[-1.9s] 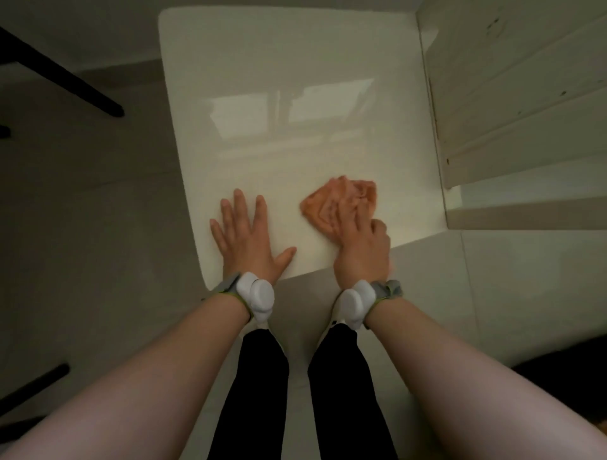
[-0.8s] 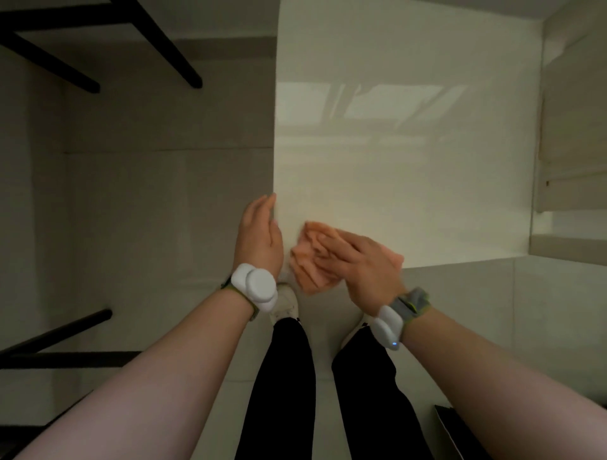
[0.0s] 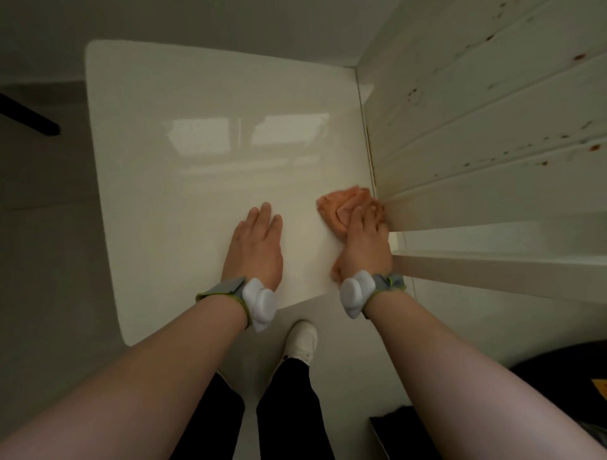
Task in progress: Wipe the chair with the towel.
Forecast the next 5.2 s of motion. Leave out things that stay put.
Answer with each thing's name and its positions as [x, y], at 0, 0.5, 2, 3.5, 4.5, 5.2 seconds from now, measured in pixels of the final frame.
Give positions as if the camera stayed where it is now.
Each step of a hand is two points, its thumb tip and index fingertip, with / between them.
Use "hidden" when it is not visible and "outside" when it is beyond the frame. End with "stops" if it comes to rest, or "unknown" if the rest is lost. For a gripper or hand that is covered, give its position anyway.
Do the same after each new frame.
orange-pink towel: [349, 214] [346, 182] [336, 88] [287, 91] outside outside
left hand: [269, 236]/[275, 204] [264, 195]/[271, 168] [260, 121]/[263, 90] [297, 76]/[305, 79] outside outside
right hand: [343, 246]/[363, 202] [335, 220]/[358, 167] [337, 107]/[345, 79] [294, 111]/[321, 57] outside outside

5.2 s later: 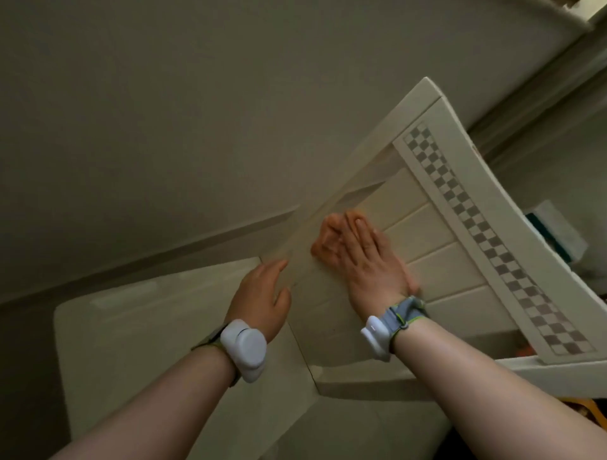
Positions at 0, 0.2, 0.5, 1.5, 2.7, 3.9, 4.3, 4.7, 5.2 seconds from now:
orange-pink towel: [346, 245] [361, 243] [304, 268] [278, 313] [292, 342] [341, 329] [397, 294] [384, 302] [313, 372]
left hand: [288, 282]/[285, 256] [265, 299]/[262, 269] [246, 325]/[241, 296] [225, 364]/[226, 331] [239, 402]/[242, 367] [308, 397]/[299, 359] [313, 396]/[303, 360] [278, 427]/[272, 389] [267, 439]/[261, 404]
right hand: [359, 264]/[344, 232] [382, 270]/[365, 228] [319, 289]/[305, 260] [278, 319]/[264, 306] [294, 357]/[289, 336] [353, 349]/[337, 324] [418, 318]/[403, 282] [403, 334]/[389, 300] [306, 384]/[297, 360]

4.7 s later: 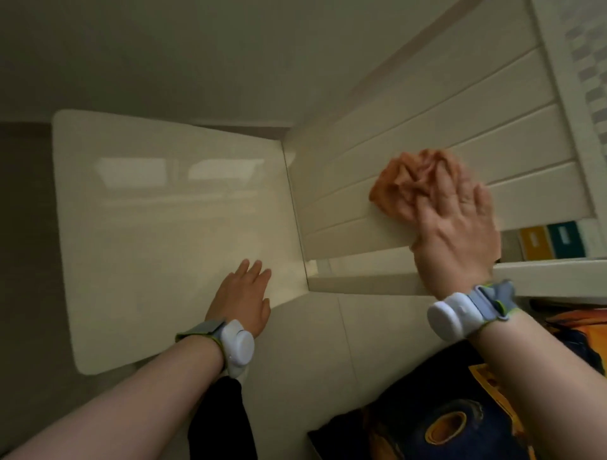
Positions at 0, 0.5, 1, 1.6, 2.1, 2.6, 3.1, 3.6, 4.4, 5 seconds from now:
orange-pink towel: [419, 190] [312, 262] [318, 275] [373, 280] [498, 284] outside outside outside outside outside
left hand: [268, 291]/[269, 260] [252, 307]/[252, 278] [254, 312]/[252, 278] [286, 319]/[288, 279] [389, 285]/[401, 226] [503, 268]/[519, 189] outside outside outside outside
right hand: [429, 228]/[426, 187] [303, 268]/[297, 249] [301, 285]/[298, 276] [366, 297]/[364, 301] [506, 299]/[462, 273] outside outside outside outside outside

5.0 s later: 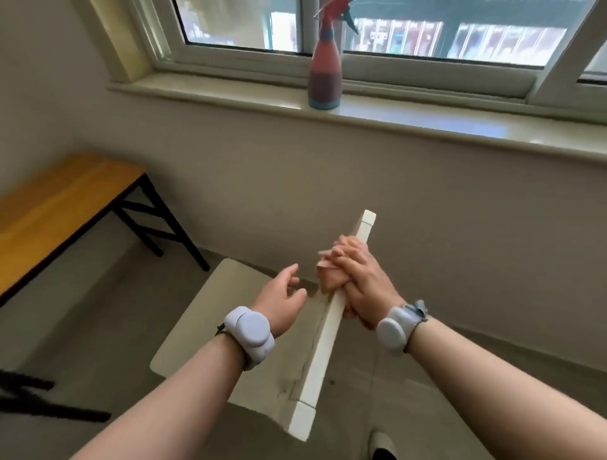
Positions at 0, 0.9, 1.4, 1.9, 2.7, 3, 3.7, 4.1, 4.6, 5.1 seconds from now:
orange-pink towel: [338, 272] [360, 223] [345, 271] [318, 365] [305, 387] [314, 410] [288, 414] [293, 416] [292, 384] [294, 377]
left hand: [304, 288]/[296, 262] [343, 299]/[340, 283] [316, 359]/[315, 355] [275, 394]/[294, 394] [271, 441]/[282, 412] [276, 449]/[275, 420] [266, 429]/[267, 423] [271, 444]/[268, 418] [305, 422]/[303, 415] [311, 395]/[296, 386]
right hand: [345, 275]/[329, 260] [376, 217]/[349, 207] [358, 272]/[338, 257] [342, 369]/[307, 352] [310, 390]/[312, 403] [308, 420]/[308, 436] [293, 415]/[284, 418] [300, 417]/[287, 422] [301, 380]/[291, 381] [309, 390]/[293, 381]

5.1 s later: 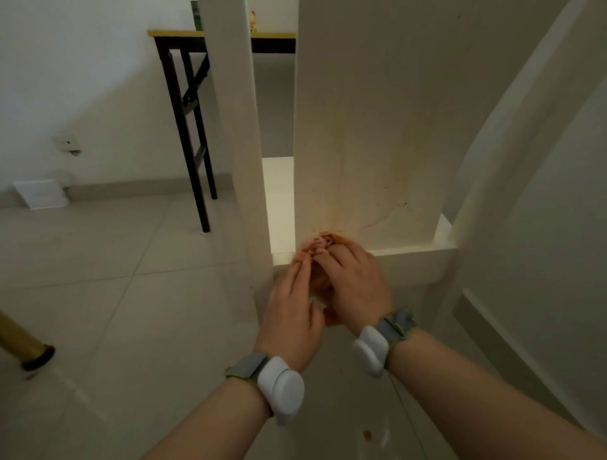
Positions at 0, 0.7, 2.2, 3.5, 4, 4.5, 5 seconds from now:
orange-pink towel: [322, 260] [356, 261] [325, 101] outside outside outside [464, 62]
left hand: [316, 296]/[311, 252] [291, 311]/[293, 266] [275, 132]/[231, 83] outside [358, 32]/outside [344, 138]/[346, 30] [327, 167]/[330, 92]
right hand: [323, 313]/[316, 261] [363, 300]/[348, 255] [317, 134]/[296, 93] outside outside outside [426, 100]/[452, 38]

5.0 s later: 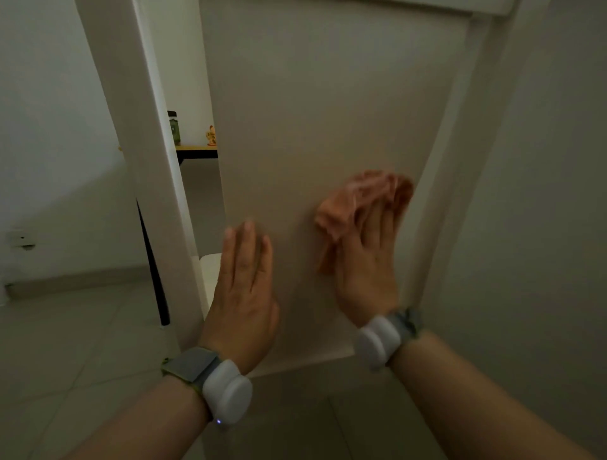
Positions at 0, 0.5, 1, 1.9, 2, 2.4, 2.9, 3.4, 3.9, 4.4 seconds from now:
orange-pink towel: [363, 209] [371, 277] [372, 310] [363, 343] [350, 345] [258, 369] [387, 336] [424, 214] [455, 153] [507, 60]
left hand: [264, 291]/[260, 233] [264, 308]/[257, 252] [268, 356]/[263, 309] [244, 400]/[241, 347] [235, 404]/[235, 352] [217, 402]/[220, 359] [317, 389]/[321, 344] [341, 284]/[345, 238] [339, 229]/[336, 172] [318, 100]/[312, 14]
right hand: [341, 233]/[350, 193] [341, 285]/[365, 252] [347, 323]/[369, 287] [361, 357]/[360, 342] [347, 361]/[342, 342] [254, 412]/[249, 368] [396, 381]/[385, 343] [440, 244]/[425, 214] [455, 168]/[446, 140] [546, 45]/outside

